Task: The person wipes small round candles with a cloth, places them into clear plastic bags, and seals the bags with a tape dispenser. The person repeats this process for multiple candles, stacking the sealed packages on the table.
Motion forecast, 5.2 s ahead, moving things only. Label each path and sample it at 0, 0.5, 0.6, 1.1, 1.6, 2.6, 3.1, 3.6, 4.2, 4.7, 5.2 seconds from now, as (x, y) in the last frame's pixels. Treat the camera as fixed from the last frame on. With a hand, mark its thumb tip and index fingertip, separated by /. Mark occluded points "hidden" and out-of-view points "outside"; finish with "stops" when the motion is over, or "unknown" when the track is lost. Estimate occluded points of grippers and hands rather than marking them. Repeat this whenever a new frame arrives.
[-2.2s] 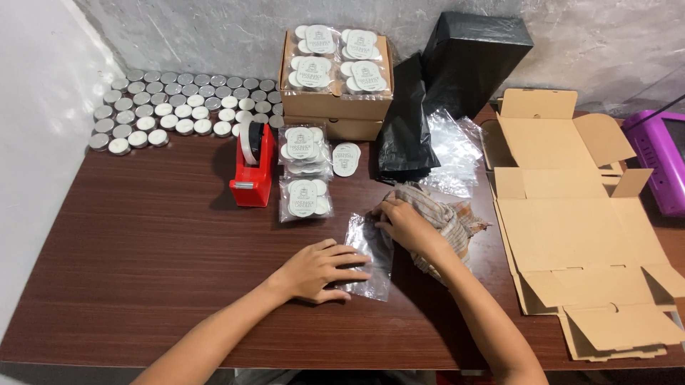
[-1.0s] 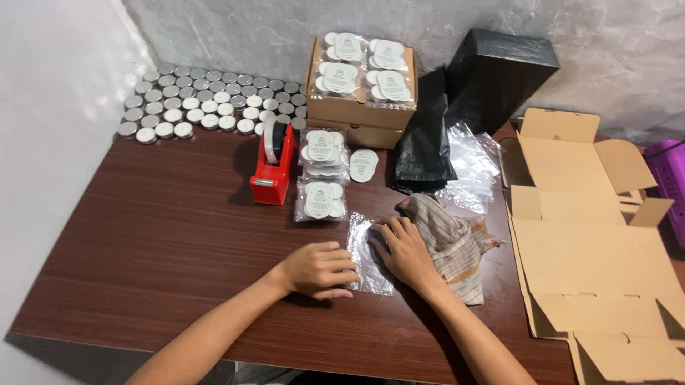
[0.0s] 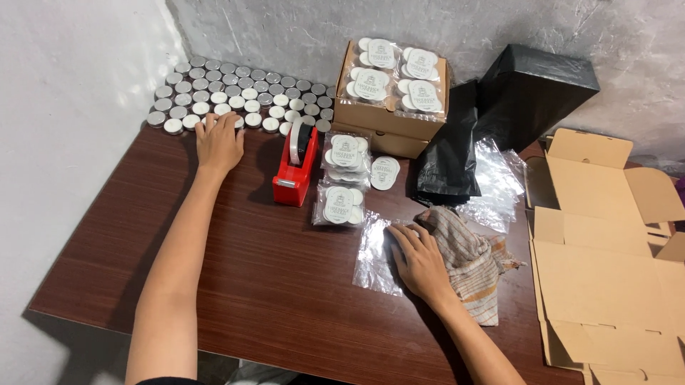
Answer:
striped beige cloth: (469, 259) (469, 259) (472, 258) (448, 265) (425, 270) stops
small round tealight candle: (237, 122) (219, 115) (214, 113) (376, 226) (401, 241) (400, 241) (401, 241) (397, 241) stops
left hand: (242, 131)/(238, 118) (225, 116)/(214, 106) (214, 112)/(206, 100) (382, 233)/(385, 213) (403, 251)/(403, 233) (403, 250)/(403, 227) (404, 253)/(403, 231) (402, 250)/(403, 229) stops
right hand: (393, 246)/(388, 228) (394, 246)/(397, 222) (408, 239)/(409, 219) (440, 228)/(440, 223) (408, 235)/(407, 231) (405, 243)/(410, 238) (409, 238)/(406, 231) (403, 242)/(400, 236) (400, 244)/(396, 237) (400, 252)/(391, 247) (400, 252)/(389, 248)

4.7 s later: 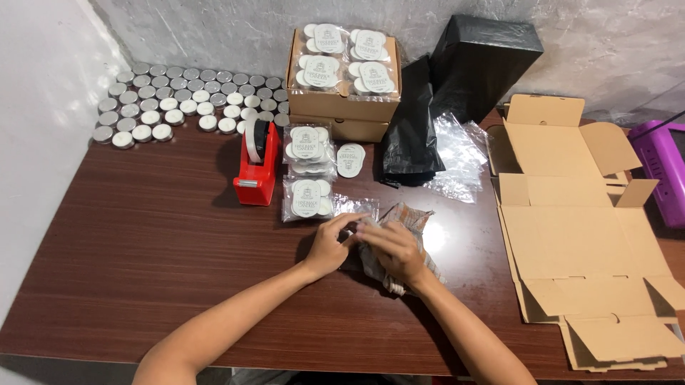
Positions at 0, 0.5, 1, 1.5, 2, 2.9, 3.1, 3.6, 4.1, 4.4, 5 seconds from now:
right hand: (369, 238)/(360, 234) (369, 237)/(357, 235) (364, 242)/(355, 234) (364, 235)/(355, 228) (369, 228)/(366, 212) (366, 236)/(365, 238) (368, 235)/(367, 234) (374, 227)/(369, 221) (377, 223)/(369, 212) (375, 231)/(371, 212) (367, 239)/(362, 225)

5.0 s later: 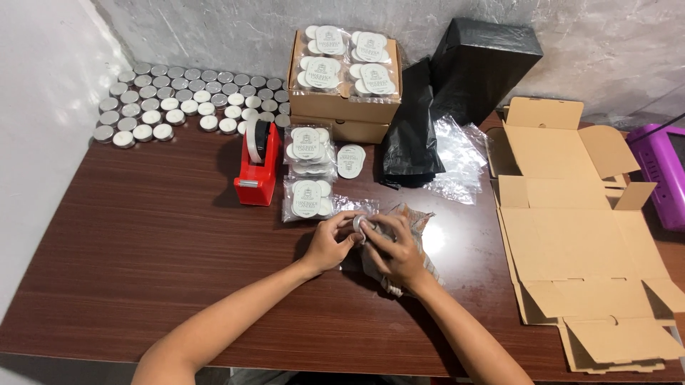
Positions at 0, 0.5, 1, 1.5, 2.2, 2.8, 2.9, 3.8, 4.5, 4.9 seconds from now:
left hand: (370, 233)/(368, 213) (364, 232)/(362, 213) (361, 229)/(358, 209) (359, 228)/(355, 207) (360, 226)/(361, 209) (367, 233)/(366, 214) stops
right hand: (367, 240)/(363, 226) (368, 242)/(361, 223) (369, 239)/(360, 221) (370, 237)/(361, 217) (371, 237)/(368, 211) (370, 230)/(376, 208) (369, 230)/(369, 218) (378, 228)/(372, 217) (371, 238)/(365, 236) (367, 242)/(367, 231)

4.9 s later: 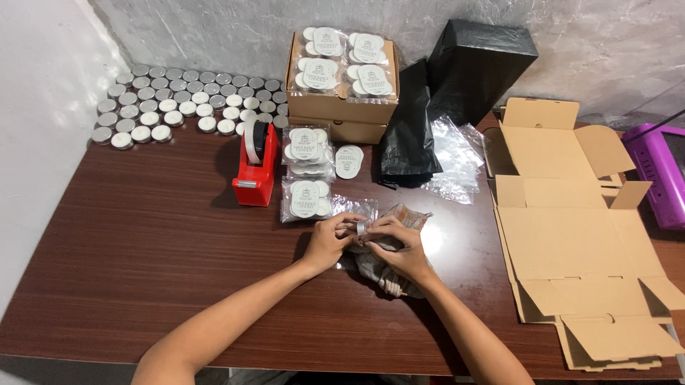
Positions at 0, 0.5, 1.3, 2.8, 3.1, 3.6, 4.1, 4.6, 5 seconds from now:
right hand: (366, 242)/(366, 230) (367, 234)/(373, 225) (371, 223)/(370, 220) (376, 227)/(370, 219) (375, 226)/(369, 218) (372, 229)/(366, 224) (365, 240)/(364, 236) (370, 229)/(372, 222) (373, 225)/(371, 220)

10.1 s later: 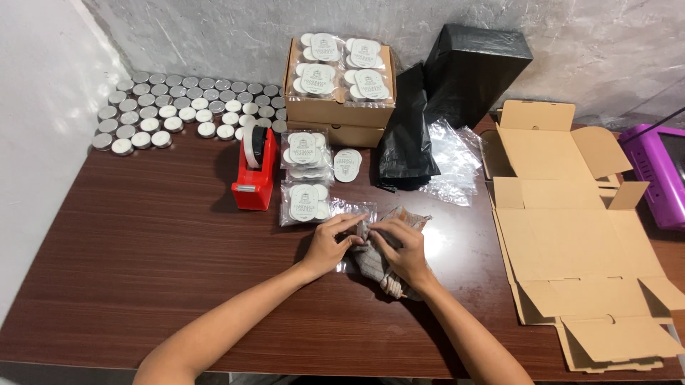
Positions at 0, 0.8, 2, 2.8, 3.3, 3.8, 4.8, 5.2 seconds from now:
striped beige cloth: (387, 257) (388, 258) (388, 257) (389, 259) (402, 262) (428, 250) (447, 232) (447, 232)
right hand: (372, 234)/(369, 229) (370, 231)/(365, 218) (374, 230)/(372, 224) (367, 238)/(363, 235) (378, 242)/(379, 235) (415, 226)/(418, 209) (378, 238)/(378, 210) (377, 240)/(376, 236)

